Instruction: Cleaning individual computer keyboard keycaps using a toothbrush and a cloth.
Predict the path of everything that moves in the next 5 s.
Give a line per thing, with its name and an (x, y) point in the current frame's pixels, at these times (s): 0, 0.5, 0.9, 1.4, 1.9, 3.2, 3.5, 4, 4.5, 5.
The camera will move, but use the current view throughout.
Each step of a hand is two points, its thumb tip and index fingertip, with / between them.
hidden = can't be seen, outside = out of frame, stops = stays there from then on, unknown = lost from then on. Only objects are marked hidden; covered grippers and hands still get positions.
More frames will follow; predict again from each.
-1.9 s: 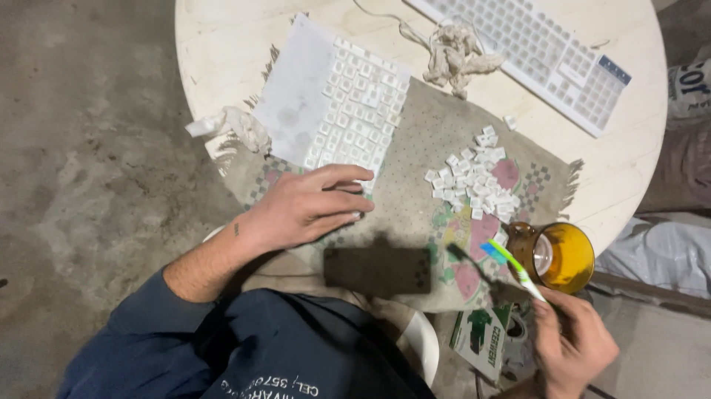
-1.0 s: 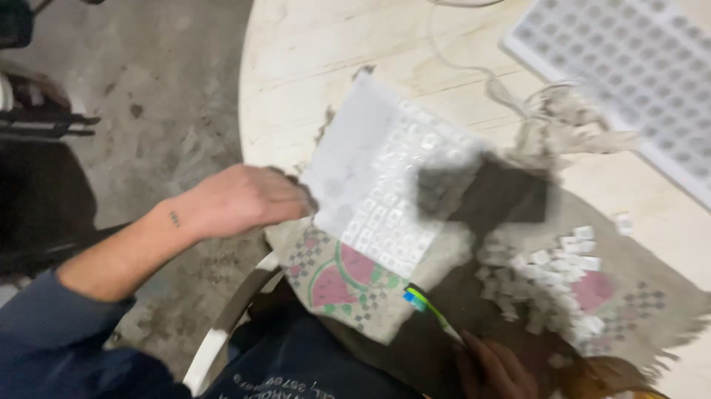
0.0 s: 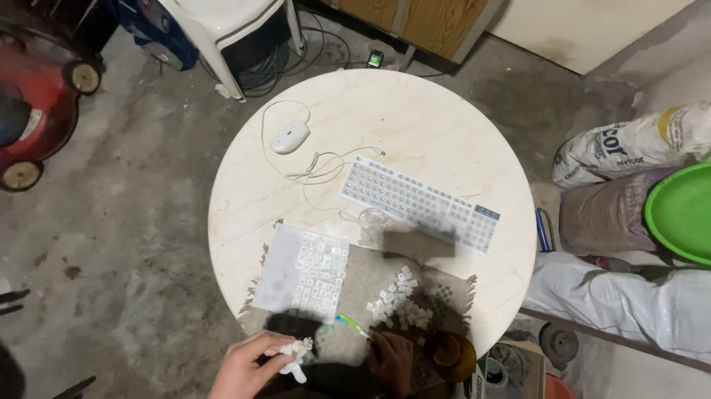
green and white toothbrush: (359, 329) (382, 352) stops
small white cloth: (295, 357) (155, 352) outside (7, 198) (119, 102) (237, 103) (240, 132) (219, 210) (246, 275) (321, 315)
left hand: (286, 358)/(287, 341) (148, 349)/(154, 332) outside outside (112, 91)/(131, 92) (238, 89)/(250, 91) (246, 120)/(257, 123) (238, 210)/(239, 228) (253, 273)/(262, 283) (327, 308)/(337, 307)
right hand: (368, 346)/(371, 333) (182, 344)/(183, 326) (38, 305)/(38, 296) (36, 207)/(39, 199) (132, 113)/(138, 107) (250, 133)/(256, 139) (251, 168)/(259, 169) (230, 224)/(242, 233) (259, 283)/(270, 285) (324, 320)/(332, 316)

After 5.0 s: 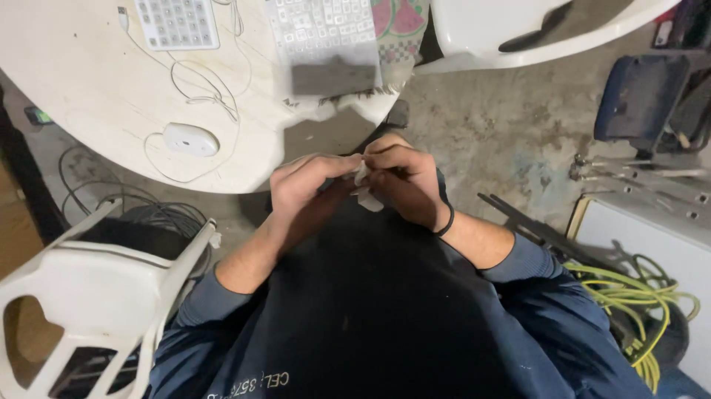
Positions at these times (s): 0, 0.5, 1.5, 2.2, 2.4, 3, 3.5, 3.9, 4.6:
small white cloth: (364, 186) (349, 161) (331, 92) (396, 21) (412, 27) (467, 55) (491, 66) (468, 63) (454, 52)
left hand: (355, 176)/(352, 161) (345, 150)/(340, 142) (334, 95)/(324, 78) (406, 30)/(392, 1) (410, 32)/(392, 17) (460, 61)/(454, 56) (501, 71)/(492, 61) (473, 70)/(460, 61) (460, 63)/(440, 51)
right hand: (375, 177)/(370, 166) (357, 156)/(337, 143) (345, 91)/(325, 91) (416, 26)/(407, 29) (434, 35)/(407, 24) (464, 47)/(451, 42) (467, 42)/(453, 51) (460, 29)/(449, 42) (470, 50)/(464, 40)

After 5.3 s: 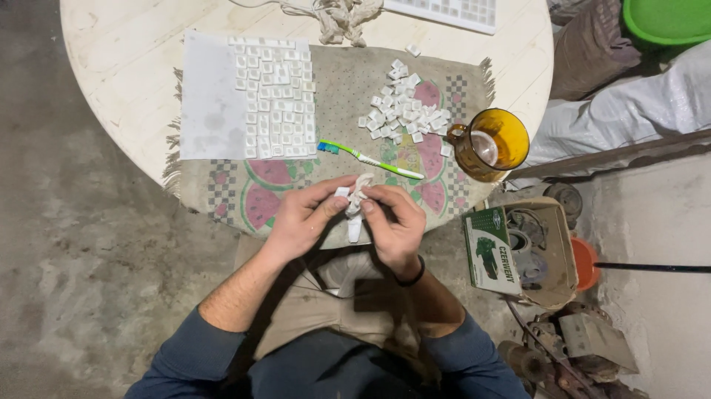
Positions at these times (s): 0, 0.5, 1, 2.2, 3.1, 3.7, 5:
green and white toothbrush: (370, 161) (370, 161) (370, 161) (370, 161) (370, 161) (370, 161) (547, 118)
small white cloth: (357, 204) (355, 207) (359, 209) (365, 206) (361, 206) (360, 205) (226, 150)
white keycap: (341, 193) (344, 197) (349, 192) hidden hidden (242, 90) (242, 90)
left hand: (345, 200)/(353, 180) (348, 204)/(354, 187) (346, 197)/(358, 178) (235, 100)/(221, 91) (232, 92)/(232, 84) (311, 175)/(308, 145) (363, 129)/(366, 110)
right hand: (367, 202)/(367, 190) (362, 204)/(357, 191) (367, 202)/(365, 190) (386, 197)/(386, 188) (382, 198)/(380, 189) (384, 194)/(382, 185) (561, 129)/(566, 123)

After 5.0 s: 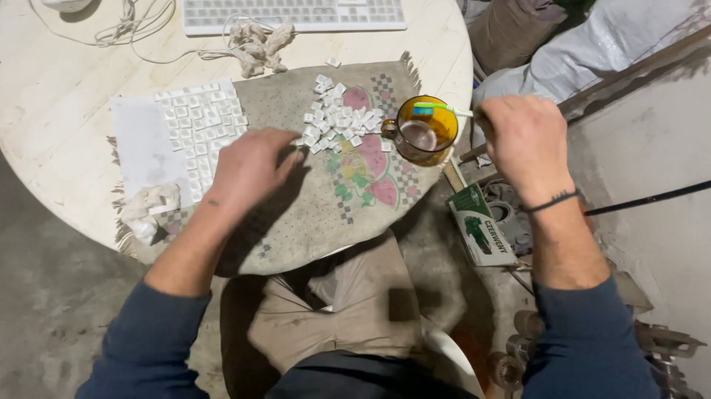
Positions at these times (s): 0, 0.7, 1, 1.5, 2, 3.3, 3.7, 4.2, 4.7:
green and white toothbrush: (464, 113) (441, 120) (442, 121) (388, 190) (388, 200) (384, 205) (385, 204) (390, 210) (381, 218)
white keycap: (299, 141) (303, 108) (314, 150) (343, 176) (343, 179) (346, 181) (352, 187) (362, 197) (345, 189)
left hand: (298, 156)/(298, 137) (299, 116)/(304, 101) (315, 159)/(316, 139) (342, 184)/(345, 160) (341, 187)/(342, 158) (347, 190)/(348, 176) (354, 197)/(353, 187) (361, 206)/(360, 197) (345, 196)/(346, 186)
right hand: (480, 120)/(483, 114) (465, 119)/(459, 116) (467, 141)/(453, 120) (405, 208)/(398, 189) (410, 215)/(401, 196) (392, 220)/(395, 205) (394, 223)/(395, 207) (397, 228)/(399, 214) (391, 234)/(391, 218)

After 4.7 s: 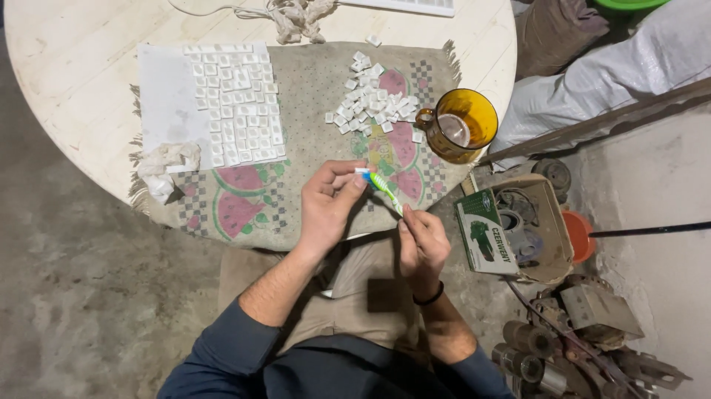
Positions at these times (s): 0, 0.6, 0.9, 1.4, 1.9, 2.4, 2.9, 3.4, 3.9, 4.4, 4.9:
green and white toothbrush: (396, 204) (386, 208) (385, 207) (377, 205) (374, 216) (373, 218) (377, 215) (371, 216) (371, 212) (364, 219) (376, 209)
white keycap: (361, 172) (351, 171) (356, 174) (346, 172) (341, 186) (338, 194) (339, 183) (342, 181) (346, 183) (341, 178) (359, 191)
left hand: (361, 179)/(362, 169) (345, 175)/(353, 166) (347, 176)/(365, 168) (341, 177)/(367, 168) (347, 195)/(357, 175) (341, 201)/(358, 184) (336, 186)/(353, 170) (334, 185)/(353, 170) (340, 189)/(356, 173) (332, 185)/(351, 166) (360, 199)/(373, 194)
right hand: (404, 221)/(406, 205) (392, 225)/(396, 208) (392, 225)/(396, 208) (386, 224)/(388, 207) (382, 235)/(378, 214) (383, 236)/(381, 216) (386, 236)/(386, 216) (376, 239)/(379, 219) (375, 235)/(378, 215) (369, 239)/(374, 219) (380, 228)/(383, 208)

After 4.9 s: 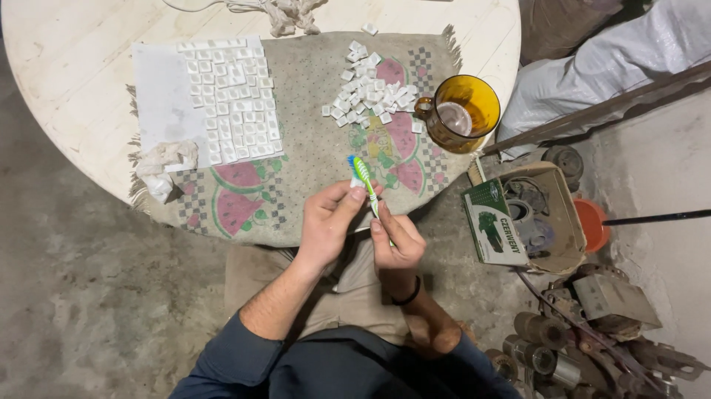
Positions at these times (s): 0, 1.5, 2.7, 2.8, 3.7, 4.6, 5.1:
green and white toothbrush: (374, 202) (361, 205) (378, 198) (380, 197) (370, 203) (377, 205) (387, 203)
white keycap: (357, 184) (330, 164) (350, 169) (353, 170) (334, 171) (340, 178) (347, 182)
left hand: (358, 192)/(372, 187) (319, 167)/(342, 154) (342, 172)/(362, 171) (349, 176)/(364, 178) (333, 173)/(338, 175) (334, 182)/(339, 184) (338, 187)/(341, 191)
right hand: (378, 222)/(382, 201) (372, 227)/(374, 210) (386, 218)/(387, 201) (388, 218)/(389, 201) (379, 224)/(381, 206) (387, 223)/(386, 208) (397, 218)/(397, 203)

